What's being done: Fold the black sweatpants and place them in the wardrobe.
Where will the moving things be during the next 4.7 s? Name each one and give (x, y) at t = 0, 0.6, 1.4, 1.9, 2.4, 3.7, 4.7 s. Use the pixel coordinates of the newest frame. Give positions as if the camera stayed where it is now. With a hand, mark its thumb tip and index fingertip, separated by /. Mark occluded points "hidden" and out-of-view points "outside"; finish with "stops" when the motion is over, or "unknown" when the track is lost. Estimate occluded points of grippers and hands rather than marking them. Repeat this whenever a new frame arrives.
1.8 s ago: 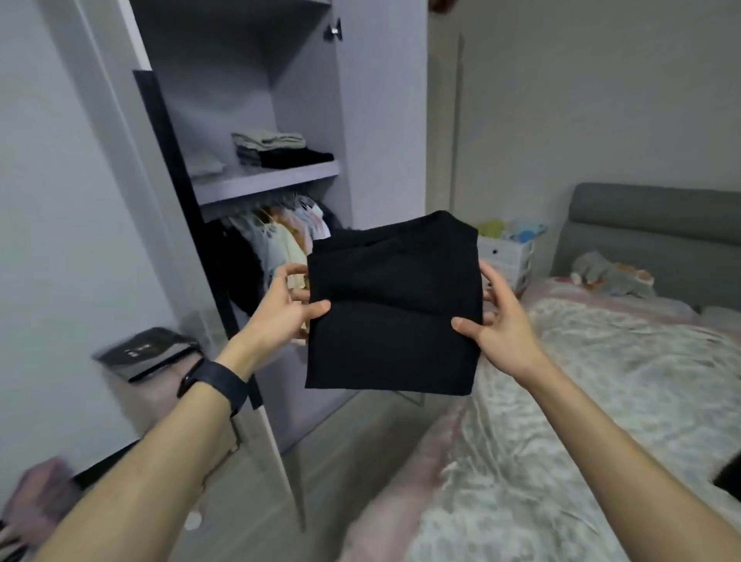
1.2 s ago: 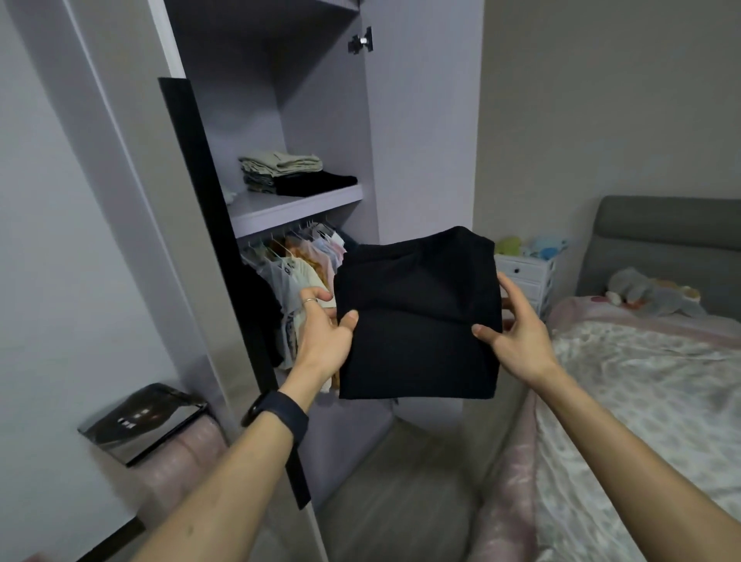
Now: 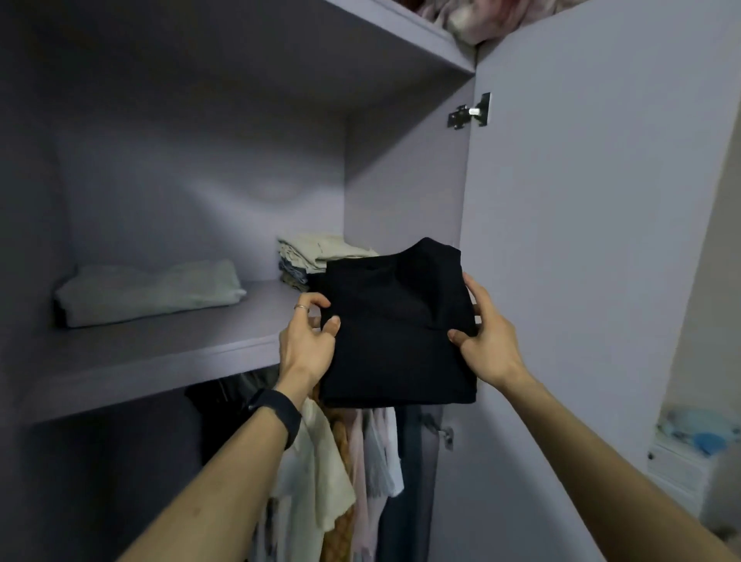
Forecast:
folded black sweatpants: (397, 328) (370, 256) (367, 269) (367, 276) (365, 275) (369, 264) hidden
left hand: (335, 317)/(331, 308) (324, 261)/(331, 247) (328, 258)/(331, 261) (364, 244)/(351, 244) (363, 268)/(346, 254) (369, 276)/(358, 266) unknown
right hand: (456, 332)/(461, 271) (406, 252)/(399, 219) (390, 262)/(381, 245) (365, 247)/(356, 243) (370, 255)/(369, 245) (393, 275)/(381, 273) outside

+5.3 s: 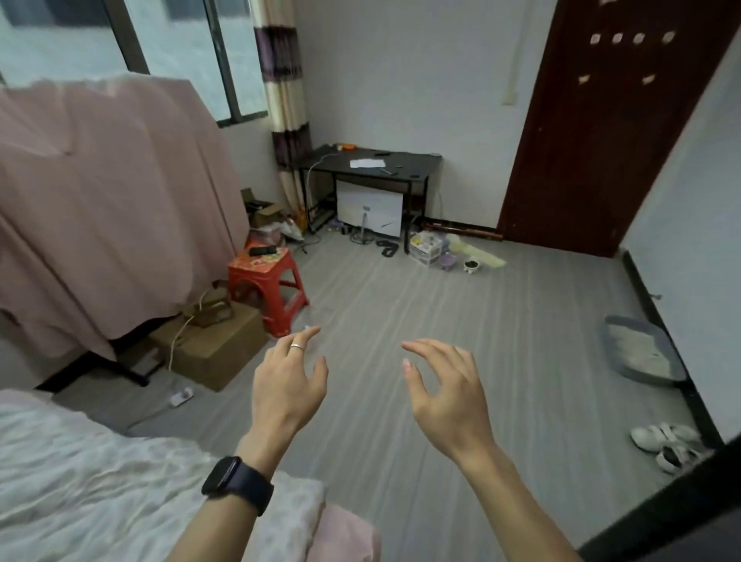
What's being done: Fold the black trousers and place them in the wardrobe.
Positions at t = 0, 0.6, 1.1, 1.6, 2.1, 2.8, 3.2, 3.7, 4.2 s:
left hand: (322, 359)/(315, 327) (275, 247)/(268, 228) (213, 244)/(198, 234) (120, 259)/(92, 259) outside outside outside outside outside
right hand: (410, 361)/(403, 346) (341, 232)/(336, 225) (278, 199)/(268, 198) (186, 209)/(169, 205) (66, 244)/(47, 242) outside outside outside outside

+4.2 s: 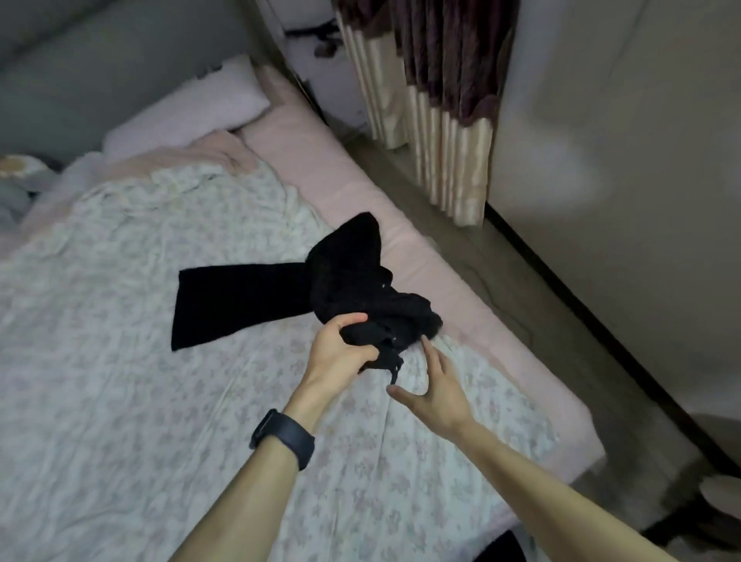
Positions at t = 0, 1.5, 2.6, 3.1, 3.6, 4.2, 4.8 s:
black zip-fly trousers: (330, 284) outside hidden hidden hidden hidden hidden
right hand: (389, 384)/(425, 333) outside unknown

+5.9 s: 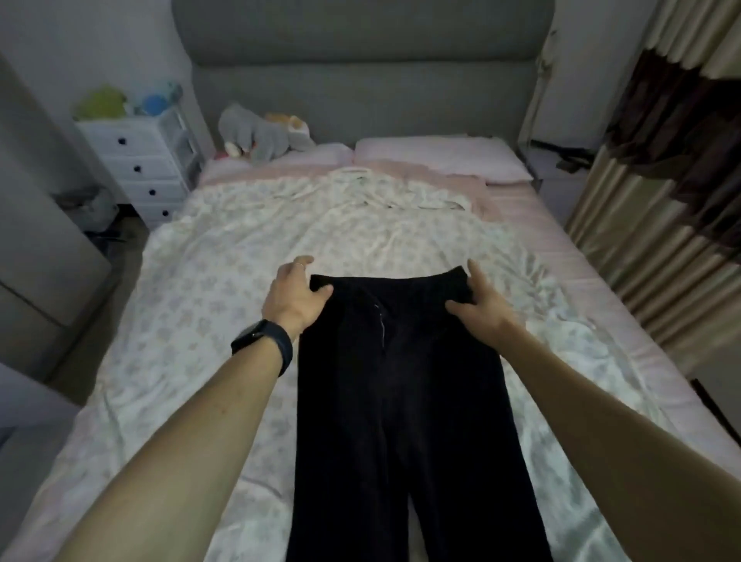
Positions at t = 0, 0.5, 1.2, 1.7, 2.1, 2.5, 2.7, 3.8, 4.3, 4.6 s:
black zip-fly trousers: (403, 435) (410, 507) outside outside outside outside outside outside outside outside
left hand: (329, 282)/(312, 260) outside/(347, 543) outside outside outside outside outside outside outside outside
right hand: (446, 300)/(467, 260) outside outside outside outside outside outside outside outside outside

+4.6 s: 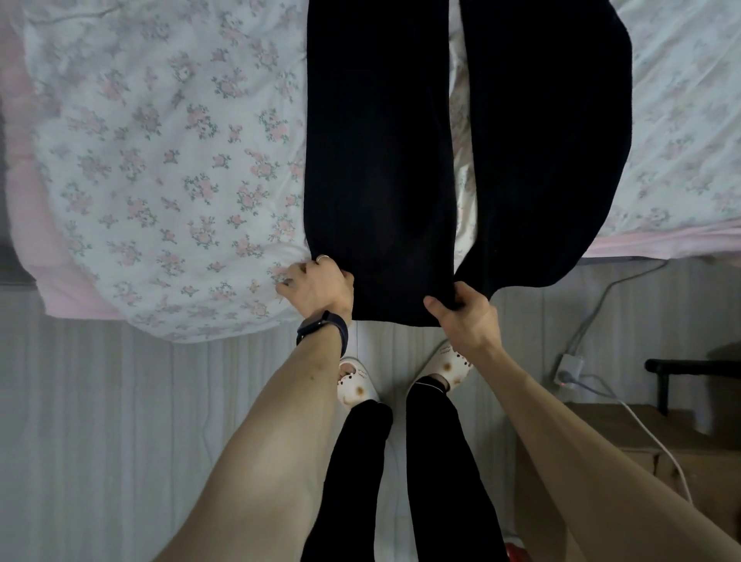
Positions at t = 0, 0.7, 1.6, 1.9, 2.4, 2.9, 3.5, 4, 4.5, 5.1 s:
black zip-fly trousers: (442, 64) (439, 21) (427, 28) (432, 22) (438, 10) outside outside outside outside outside
left hand: (336, 272)/(329, 277) (289, 293)/(284, 294) (285, 298)/(282, 295) (308, 299)/(296, 296) (301, 297)/(283, 274) (500, 213)/(470, 209) (520, 205)/(521, 203) (504, 209)/(491, 215) (477, 221)/(462, 225) (651, 232)/(595, 234)
right hand: (429, 296)/(438, 303) (431, 313)/(454, 321) (445, 284)/(438, 291) (437, 268)/(447, 275) (456, 294)/(455, 293) (580, 206)/(592, 196) (624, 181)/(625, 180) (597, 188)/(599, 197) (635, 207)/(633, 210) (636, 107)/(657, 128)

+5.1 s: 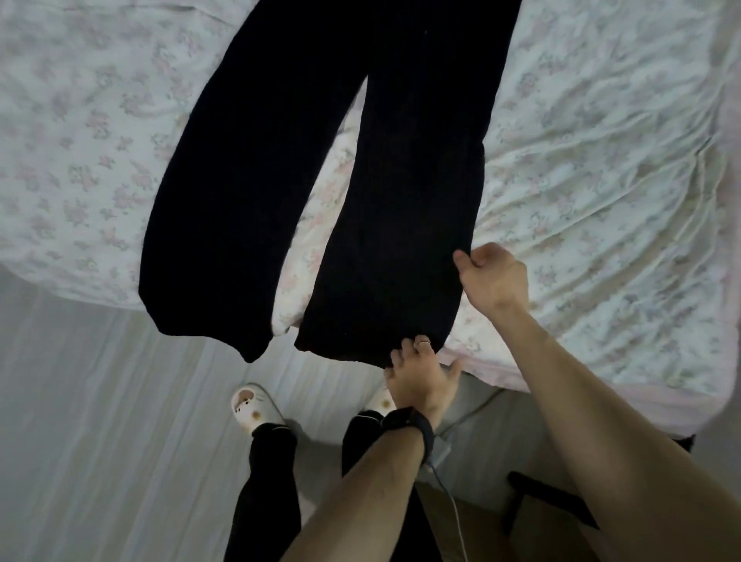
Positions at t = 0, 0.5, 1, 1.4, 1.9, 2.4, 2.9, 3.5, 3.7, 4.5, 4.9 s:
black zip-fly trousers: (376, 110) (379, 115) (307, 70) (245, 98) (229, 90) (269, 97) (334, 28) (322, 8) outside outside outside
left hand: (458, 358)/(423, 341) (431, 359)/(420, 350) (268, 357)/(273, 338) (162, 298)/(166, 302) (145, 302)/(141, 306) (220, 112)/(221, 122) outside/(321, 6) outside outside outside outside
right hand: (462, 249)/(474, 273) (486, 252)/(478, 259) (347, 174)/(353, 184) (199, 148)/(207, 152) (189, 167)/(199, 170) (267, 65)/(291, 75) outside outside outside outside (374, 27)/(369, 17)

